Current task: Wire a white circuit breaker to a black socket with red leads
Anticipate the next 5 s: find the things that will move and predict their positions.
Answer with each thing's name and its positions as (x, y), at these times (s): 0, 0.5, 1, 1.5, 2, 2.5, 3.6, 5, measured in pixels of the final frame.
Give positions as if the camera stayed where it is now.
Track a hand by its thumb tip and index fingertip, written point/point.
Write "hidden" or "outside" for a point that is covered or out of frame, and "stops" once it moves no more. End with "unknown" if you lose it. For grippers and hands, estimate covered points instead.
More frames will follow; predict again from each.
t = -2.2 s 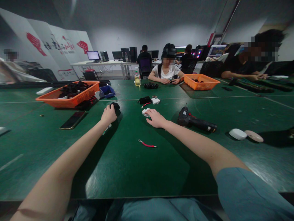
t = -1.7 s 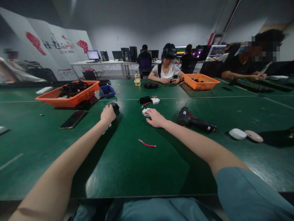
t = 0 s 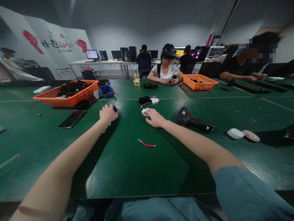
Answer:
white circuit breaker: (145, 112) (145, 112) (144, 113) (146, 132) (148, 134) stops
red lead with ring terminal: (145, 104) (145, 104) (145, 104) (145, 104) (143, 105) (142, 111) (150, 128) (150, 128)
black socket: (144, 100) (144, 100) (144, 100) (144, 100) (144, 100) (144, 100) (142, 101) (149, 123)
black socket: (115, 109) (117, 110) (114, 108) (114, 109) (117, 110) (118, 111) hidden (105, 117)
left hand: (116, 112)/(112, 107) (117, 112)/(116, 106) (116, 112)/(115, 106) (116, 111)/(115, 106) (117, 113)/(119, 106) (120, 112)/(119, 108) (120, 108)/(116, 113) (120, 115)/(119, 112)
right hand: (146, 119)/(144, 114) (146, 119)/(143, 114) (145, 119)/(142, 114) (148, 141)/(141, 135) (144, 106)/(142, 105) (142, 113)/(144, 112) (143, 103)/(143, 99) (136, 103)/(134, 101)

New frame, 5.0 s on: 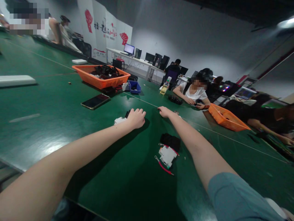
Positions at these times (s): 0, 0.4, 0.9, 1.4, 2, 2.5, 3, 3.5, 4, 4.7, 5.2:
black socket: (129, 114) (128, 114) (130, 115) (132, 114) (134, 114) (133, 115) (133, 115) (132, 115) (135, 116) (140, 117) (140, 117)
white circuit breaker: (120, 121) (120, 121) (120, 121) (120, 121) (120, 121) (120, 121) (120, 121) (120, 121) (120, 121) (127, 122) (131, 124)
left hand: (144, 119)/(144, 116) (144, 118)/(143, 116) (147, 119)/(144, 118) (148, 120)/(145, 117) (148, 119)/(145, 118) (148, 119)/(145, 118) (147, 119)/(145, 118) (147, 120)/(145, 118) (147, 119)/(145, 117) (131, 128)/(133, 124) (133, 132)/(138, 122)
right hand: (160, 111)/(158, 109) (164, 119)/(163, 118) (184, 165)/(181, 162) (188, 168)/(184, 156) (187, 167)/(183, 157) stops

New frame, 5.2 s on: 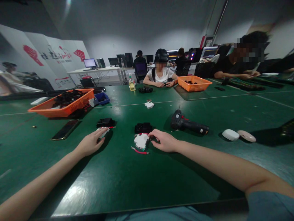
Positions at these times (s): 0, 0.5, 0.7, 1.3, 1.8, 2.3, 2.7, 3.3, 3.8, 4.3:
black socket: (106, 123) (107, 120) (113, 119) (119, 112) (130, 107) (135, 103) (133, 103) (132, 104) stops
white circuit breaker: (103, 133) (109, 128) (110, 126) (119, 118) (132, 111) (135, 109) (135, 109) (135, 109) (133, 110) (133, 110)
short red lead: (111, 128) (114, 125) (116, 122) (125, 114) (136, 108) (140, 107) stops
left hand: (105, 138)/(108, 128) (111, 130)/(113, 127) (113, 127)/(115, 120) (121, 118)/(121, 114) (133, 111)/(133, 109) (136, 108)/(137, 104) (136, 107)/(136, 103) (137, 110)/(137, 106) (131, 135)/(134, 128) (132, 133)/(136, 125)

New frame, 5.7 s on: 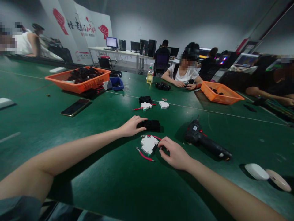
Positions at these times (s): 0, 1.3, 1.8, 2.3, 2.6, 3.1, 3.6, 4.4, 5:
red lead with ring terminal: (144, 157) (144, 157) (144, 157) (144, 157) (147, 158) (148, 151) stops
white circuit breaker: (149, 144) (149, 144) (149, 144) (150, 145) (150, 145) (152, 142) (153, 138) (151, 133) (152, 135)
red lead with ring terminal: (154, 137) (154, 137) (154, 137) (154, 137) (154, 137) (154, 137) (154, 137) (155, 128) (162, 133)
black socket: (150, 125) (158, 127) (158, 127) (158, 127) (158, 128) (160, 130) (162, 128) (162, 128) (166, 127)
left hand: (146, 129)/(148, 120) (142, 129)/(148, 127) (141, 130)/(146, 132) (142, 147)/(143, 143) (142, 158)/(147, 145) (146, 147)/(151, 141) (146, 141)/(152, 136) (146, 139)/(150, 129) (145, 139)/(149, 130)
right hand: (162, 151)/(158, 149) (161, 151)/(158, 149) (165, 146)/(163, 146) (168, 141)/(166, 132) (168, 142)/(166, 135) (166, 145)/(163, 141) (166, 143)/(163, 138) (165, 144)/(161, 137) (167, 143)/(166, 137)

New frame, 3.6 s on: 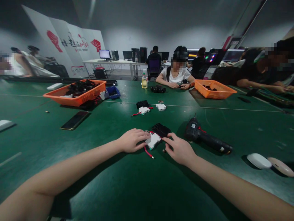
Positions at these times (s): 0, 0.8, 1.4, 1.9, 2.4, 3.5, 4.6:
red lead with ring terminal: (152, 132) (155, 131) (162, 135) (169, 134) (168, 137) (168, 131) (168, 131)
black socket: (161, 130) (161, 130) (165, 128) (175, 128) (172, 127) stops
left hand: (146, 145)/(152, 139) (146, 143)/(149, 133) (145, 143)/(149, 133) (146, 143)/(149, 133) (145, 143)/(148, 134) (146, 146)/(149, 135) (145, 150)/(152, 143)
right hand: (167, 144)/(163, 140) (166, 146)/(161, 139) (167, 144)/(166, 138) (170, 142)/(176, 141) (170, 143)/(175, 144) (164, 144)/(169, 144) (163, 150)/(160, 142)

